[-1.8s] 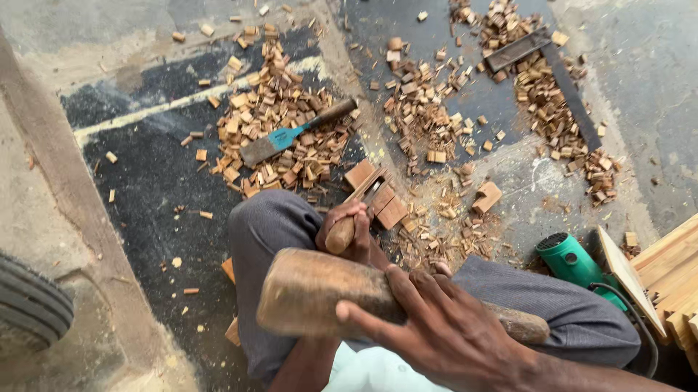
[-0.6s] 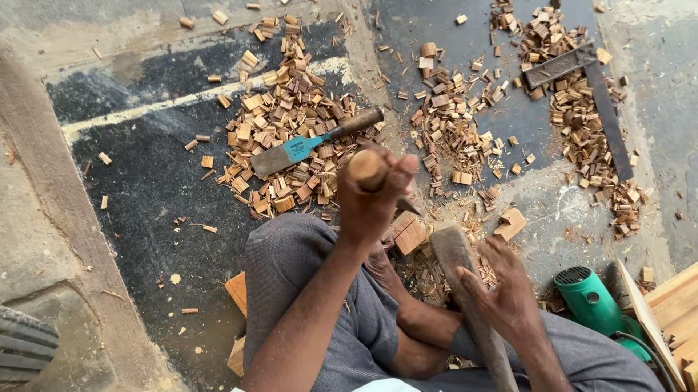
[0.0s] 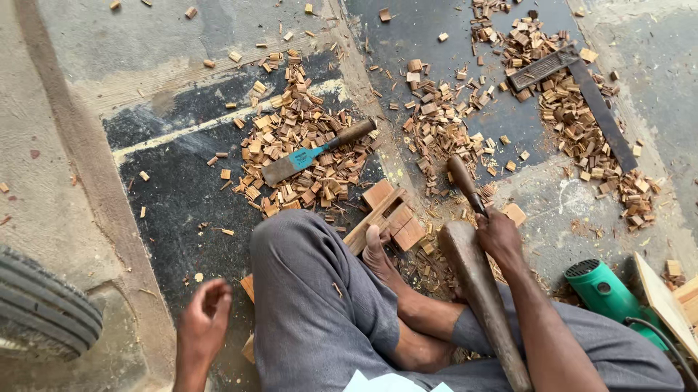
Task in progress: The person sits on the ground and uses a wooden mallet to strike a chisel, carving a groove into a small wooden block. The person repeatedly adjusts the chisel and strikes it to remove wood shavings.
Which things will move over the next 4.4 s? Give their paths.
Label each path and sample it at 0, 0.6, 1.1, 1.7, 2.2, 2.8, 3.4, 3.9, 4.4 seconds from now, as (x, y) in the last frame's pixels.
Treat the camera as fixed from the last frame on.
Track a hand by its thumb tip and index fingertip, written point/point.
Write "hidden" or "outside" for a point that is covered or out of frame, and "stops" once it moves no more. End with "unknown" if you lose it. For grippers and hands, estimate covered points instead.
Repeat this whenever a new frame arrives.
narrow wooden-handled chisel: (471, 194) (456, 208) stops
long wooden piece with slots: (371, 223) (371, 223) (371, 223) (371, 223) (354, 233) (354, 237) (361, 234) stops
small notched wooden block: (514, 215) (505, 218) (405, 223) (386, 218) (367, 241) (378, 226) (416, 213) (375, 232) (402, 196)
left hand: (228, 292)/(224, 278) (263, 300)/(257, 279) (362, 154)/(363, 144) (359, 168)/(362, 164) (373, 208)/(394, 204) (397, 181)/(390, 190) (391, 166)/(384, 191) (389, 162)/(380, 168) (393, 160)/(380, 183)
right hand: (479, 217)/(482, 220) (498, 218)/(517, 211) (411, 221)/(420, 210) (393, 221)/(397, 213) (359, 238)/(382, 238) (371, 217)/(392, 217) (401, 203)/(417, 212) (368, 226)/(381, 230) (387, 198)/(406, 203)

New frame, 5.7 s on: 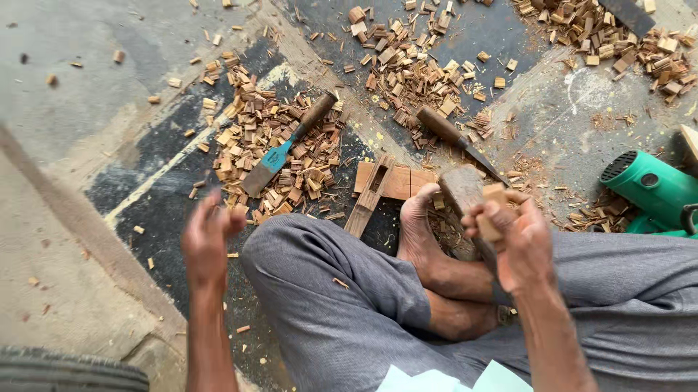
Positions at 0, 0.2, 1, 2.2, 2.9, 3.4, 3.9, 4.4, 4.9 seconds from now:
wooden mallet: (469, 207) (469, 207) (469, 207) (469, 207) (504, 218) (535, 204) (485, 184) stops
long wooden piece with slots: (368, 199) (368, 199) (385, 135) (391, 127) (390, 126) (390, 135) (390, 135) (395, 122) (394, 119)
small notched wooden block: (492, 210) (513, 204) (550, 146) (550, 146) (550, 146) (550, 146) (550, 146) (535, 143) (537, 146)
flat rectangular wooden support block: (396, 182) (396, 182) (403, 166) (358, 203) stops
left hand: (221, 209)/(217, 193) (294, 340)/(286, 317) (370, 226)/(347, 210) (360, 231)/(329, 210) (357, 232)/(338, 219) (245, 349)/(216, 314) (300, 219)/(297, 191) (364, 233)/(342, 223) (356, 232)/(343, 225)
right hand: (490, 205)/(492, 196) (519, 208)/(519, 198) (409, 188)/(419, 174) (471, 180)/(487, 144) (484, 206)/(509, 160) (509, 185)/(518, 145) (522, 142)/(531, 116) (536, 151)/(540, 127) (492, 123)/(499, 116)

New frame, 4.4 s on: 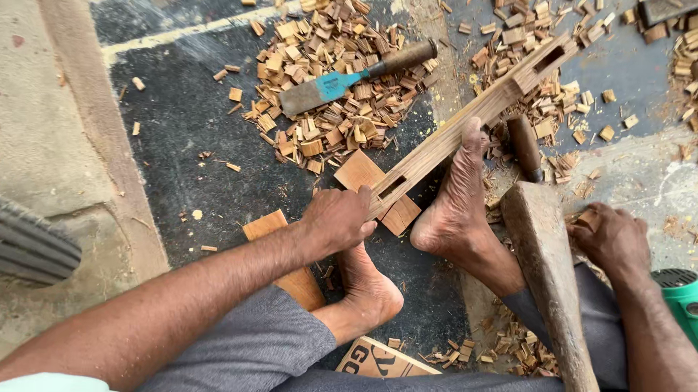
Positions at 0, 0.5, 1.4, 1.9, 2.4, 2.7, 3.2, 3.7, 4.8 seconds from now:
wooden mallet: (548, 278) (548, 278) (548, 278) (548, 278) (548, 278) (548, 278) (548, 278) (548, 278) (530, 265)
narrow wooden-handled chisel: (527, 155) (527, 155) (527, 155) (527, 155) (527, 155) (527, 155) (527, 155) (542, 168) (531, 177)
long wooden piece with slots: (467, 127) (467, 124) (444, 125) (435, 138) (349, 175) (369, 177) (395, 195) (420, 210) hidden
small notched wooden block: (578, 222) (583, 227) (594, 239) stops
flat rectangular wooden support block: (377, 192) (377, 192) (377, 192) (377, 192) (377, 192) (395, 158) (418, 169) (406, 164) (406, 164)
left hand: (374, 228)/(356, 205) (366, 221)/(355, 207) (347, 187)/(338, 171) (396, 186)/(440, 147) (325, 233)/(310, 216) (333, 222)/(326, 207) (301, 221)/(297, 216) (356, 107)/(366, 94) (573, 214)/(575, 156)
right hand: (573, 230)/(591, 210) (570, 186)/(579, 182) (421, 211)/(429, 183) (416, 216)/(439, 181) (421, 197)/(436, 174) (407, 208)/(423, 172) (432, 210)/(449, 194) (554, 209)/(572, 188) (515, 237)/(532, 223)

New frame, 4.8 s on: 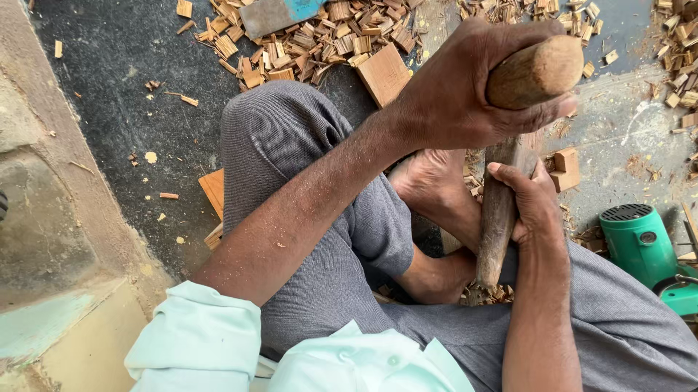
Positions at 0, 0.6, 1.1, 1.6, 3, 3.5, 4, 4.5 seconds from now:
wooden mallet: (502, 201) (500, 202) (500, 200) (501, 200) outside (538, 148) (573, 230) outside
narrow wooden-handled chisel: (529, 76) (521, 76) (515, 83) (522, 83) (493, 83) (499, 70) (505, 56) (468, 85)
left hand: (569, 115)/(579, 49) (554, 112)/(564, 46) (550, 117)/(561, 65) (552, 121)/(564, 74) (509, 123)/(517, 94) (478, 101)/(488, 63) (531, 94)/(530, 71) (505, 108)/(501, 92)
right hand: (493, 169)/(508, 158) (493, 167)/(508, 152) (494, 166)/(509, 152) (494, 166)/(510, 153) (616, 271)/outside (531, 246)/(677, 125) (535, 268)/(647, 205) (666, 298)/outside

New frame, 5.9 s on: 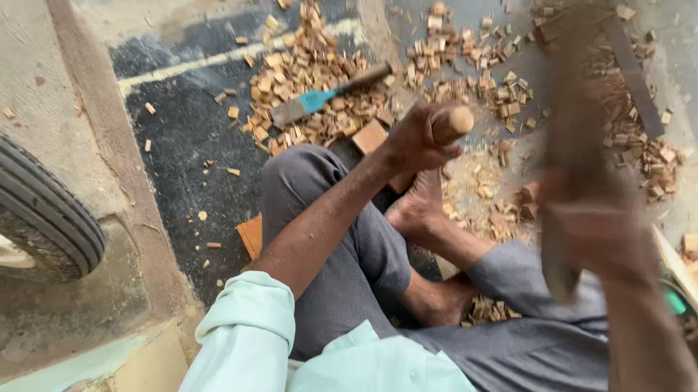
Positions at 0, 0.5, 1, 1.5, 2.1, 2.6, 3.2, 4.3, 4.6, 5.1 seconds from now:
wooden mallet: (575, 142) (561, 198) (555, 211) (561, 223) (506, 200) (513, 186) (485, 226) (510, 256) (530, 254) (569, 338)
narrow wooden-handled chisel: (448, 126) (418, 130) (423, 139) (444, 145) (420, 149) (420, 144) (438, 140) (432, 128) (440, 167) (434, 126)
left hand: (458, 144)/(458, 129) (438, 146)/(435, 131) (444, 157)/(440, 142) (457, 163)/(453, 150) (439, 161)/(442, 129) (431, 165)/(437, 146) (456, 165)/(455, 142) (451, 149)/(444, 122) (443, 184)/(444, 171) (447, 148)/(447, 136)
right hand: (508, 199)/(589, 101) (528, 232)/(609, 157) (525, 242)/(602, 173) (528, 258)/(609, 182) (492, 252)/(580, 176) (490, 247)/(571, 167) (461, 257)/(543, 200) (471, 287)/(552, 249) (489, 284)/(573, 242) (568, 269)/(569, 249)

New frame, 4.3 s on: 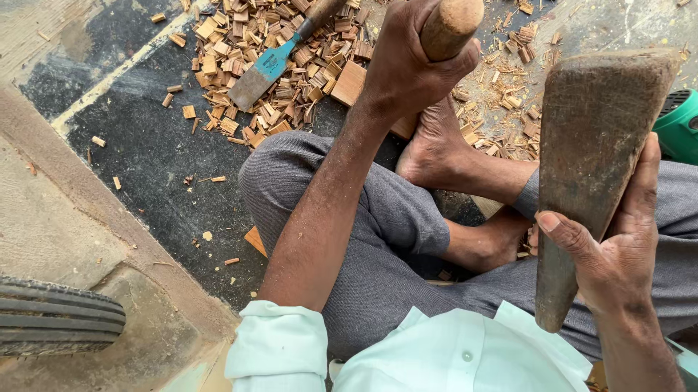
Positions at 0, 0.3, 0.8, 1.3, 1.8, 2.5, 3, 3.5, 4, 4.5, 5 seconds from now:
wooden mallet: (589, 169) (624, 163) (691, 252) outside (612, 46) (603, 113) (585, 136) (619, 122) outside outside (517, 73)
narrow wooden-handled chisel: (447, 30) (470, 82) (448, 26) (447, 39) (450, 70) (375, 14) (403, 33) (417, 75) (400, 45) (407, 44) (450, 16)
left hand: (480, 52)/(462, 16) (478, 104)/(476, 86) (472, 52)/(470, 34) (470, 61)/(465, 41) (468, 90)/(462, 72) (413, 21)/(406, 7) (443, 55)/(428, 39) (447, 81)/(441, 64) (434, 57)/(433, 36) (432, 51)/(439, 36) (467, 38)/(466, 23)
right hand: (544, 221)/(647, 144) (574, 217)/(685, 129) (683, 167)/(670, 137) outside (555, 136)/outside (585, 188)/outside (568, 189)/(650, 88) (576, 202)/outside (405, 110)/(424, 29) (582, 86)/outside (512, 118)/(570, 47)

